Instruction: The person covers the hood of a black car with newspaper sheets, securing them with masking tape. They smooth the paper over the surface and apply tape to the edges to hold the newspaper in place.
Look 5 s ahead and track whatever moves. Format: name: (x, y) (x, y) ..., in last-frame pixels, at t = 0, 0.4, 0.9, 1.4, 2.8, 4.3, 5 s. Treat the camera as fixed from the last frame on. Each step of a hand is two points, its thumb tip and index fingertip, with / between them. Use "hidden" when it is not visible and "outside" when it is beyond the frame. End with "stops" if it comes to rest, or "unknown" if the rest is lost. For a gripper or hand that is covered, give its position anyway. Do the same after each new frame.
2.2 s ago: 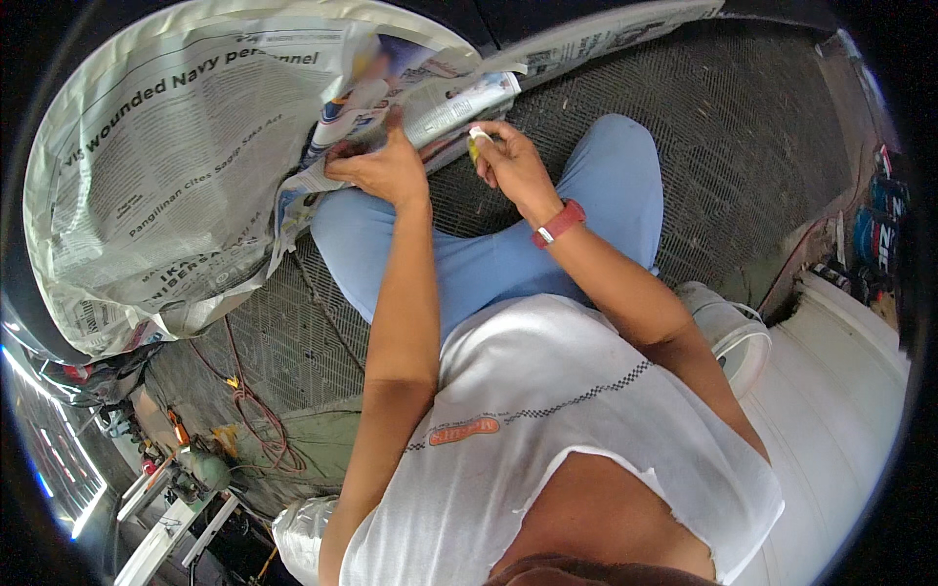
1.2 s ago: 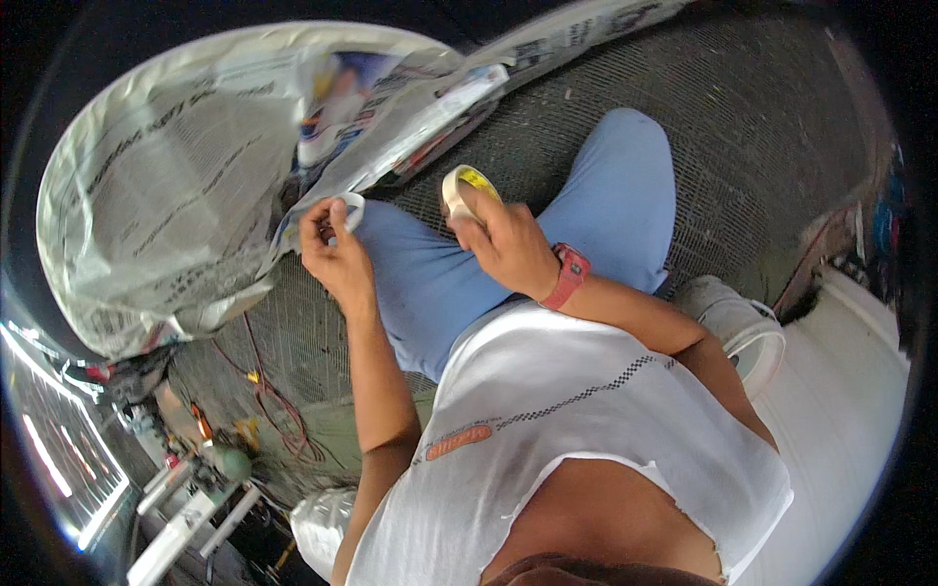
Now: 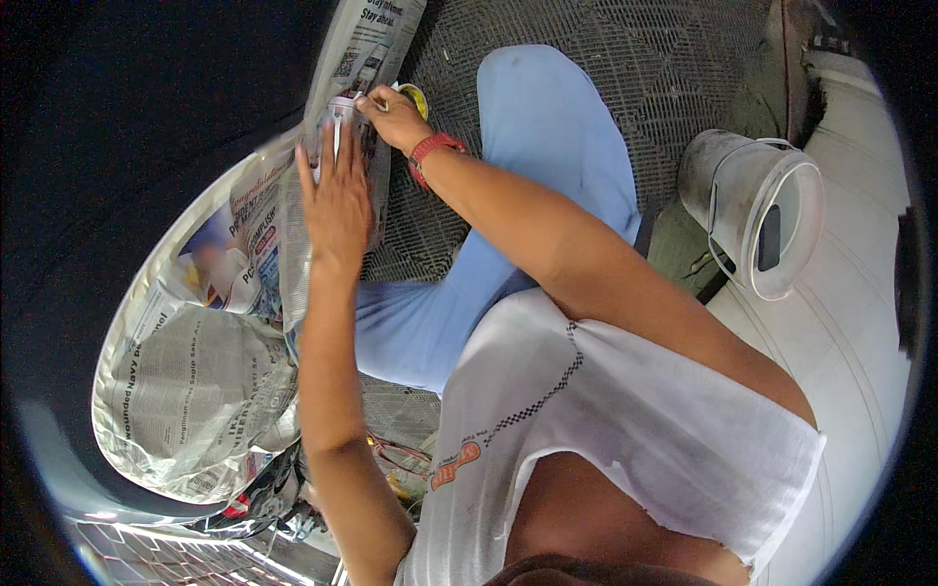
masking tape roll: (410, 103) (392, 93) (378, 105) (379, 120) (351, 320) (324, 270) (370, 240)
newspaper sheet with colour pictures: (305, 220) (305, 220) (305, 220) (305, 220) (305, 220) (307, 255) (312, 258)
left hand: (363, 179)/(353, 135) (368, 240)/(343, 200) (376, 235)/(337, 201) (381, 241)/(342, 210) (331, 313)/(334, 318) (274, 296)/(269, 309) (286, 282)/(274, 311)
right hand: (356, 103)/(366, 105) (335, 100)/(347, 100) (350, 105)/(363, 103) (363, 86)/(358, 89) (356, 334)/(331, 311) (340, 292)/(297, 281) (388, 256)/(339, 227)

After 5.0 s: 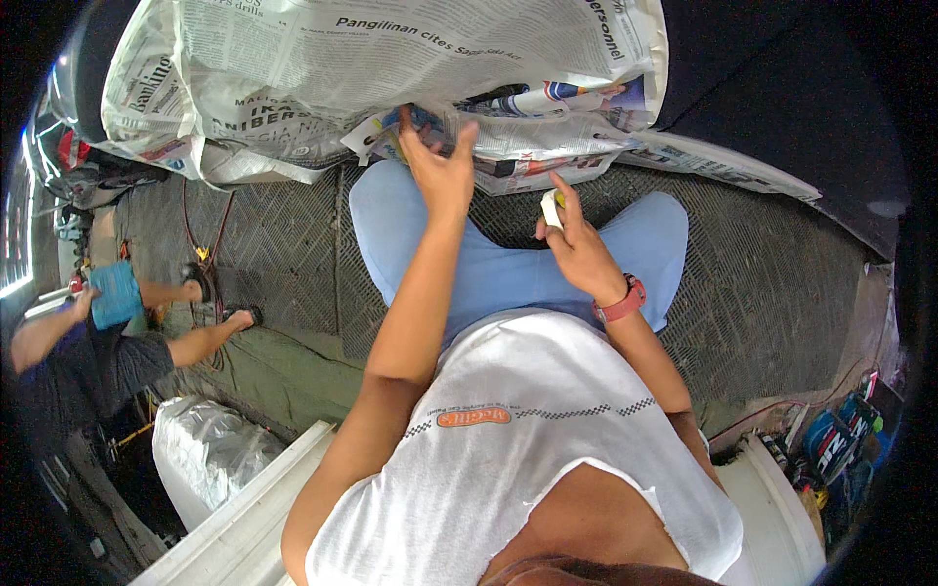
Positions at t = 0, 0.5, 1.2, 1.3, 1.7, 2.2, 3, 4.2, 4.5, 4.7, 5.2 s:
masking tape roll: (554, 209) (523, 245) (535, 231) (532, 231) (530, 225) (527, 211) (573, 200) (647, 184) (626, 169) (727, 260) (601, 443)
newspaper sheet with colour pictures: (506, 149) (492, 159) (476, 151) (474, 147) (504, 145) stops
left hand: (469, 125)/(414, 112) (497, 225)/(491, 222) (338, 131)/(319, 147) (335, 121)/(317, 141) (317, 125)/(302, 159) (508, 221)/(505, 205) (519, 186)/(508, 185) (412, 225)/(400, 210) (441, 188)/(422, 184) (458, 191)/(442, 184) (483, 200)/(469, 190)
right hand: (544, 230)/(554, 176) (527, 255)/(512, 223) (524, 228)/(528, 227) (523, 231)/(527, 229) (525, 226)/(527, 221) (513, 237)/(520, 182) (529, 197)/(532, 192) (619, 134)/(636, 156) (617, 142)/(617, 157) (701, 250)/(704, 245) (637, 472)/(620, 448)

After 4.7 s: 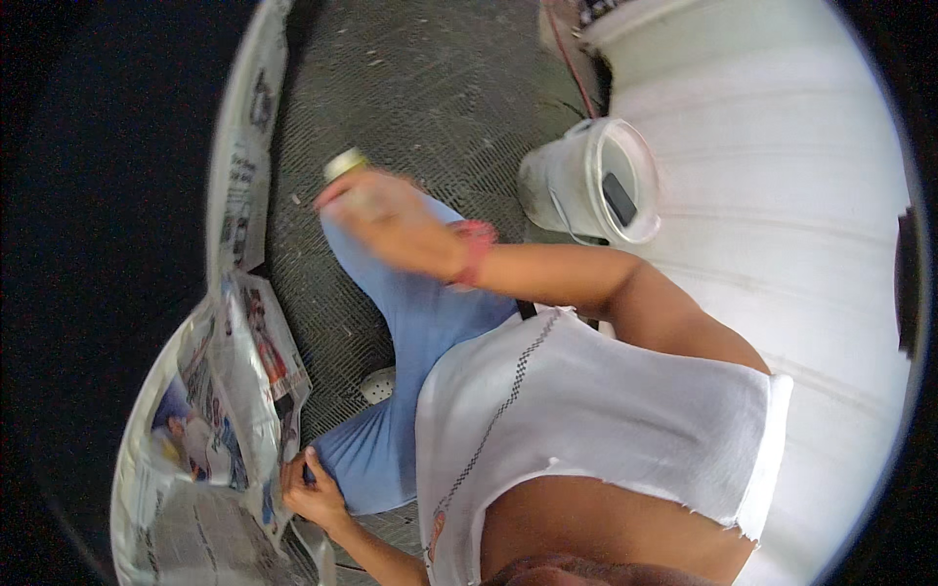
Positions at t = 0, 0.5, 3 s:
masking tape roll: (346, 166) (579, 251) hidden
right hand: (332, 215)/(329, 202) (618, 214)/(589, 223) unknown

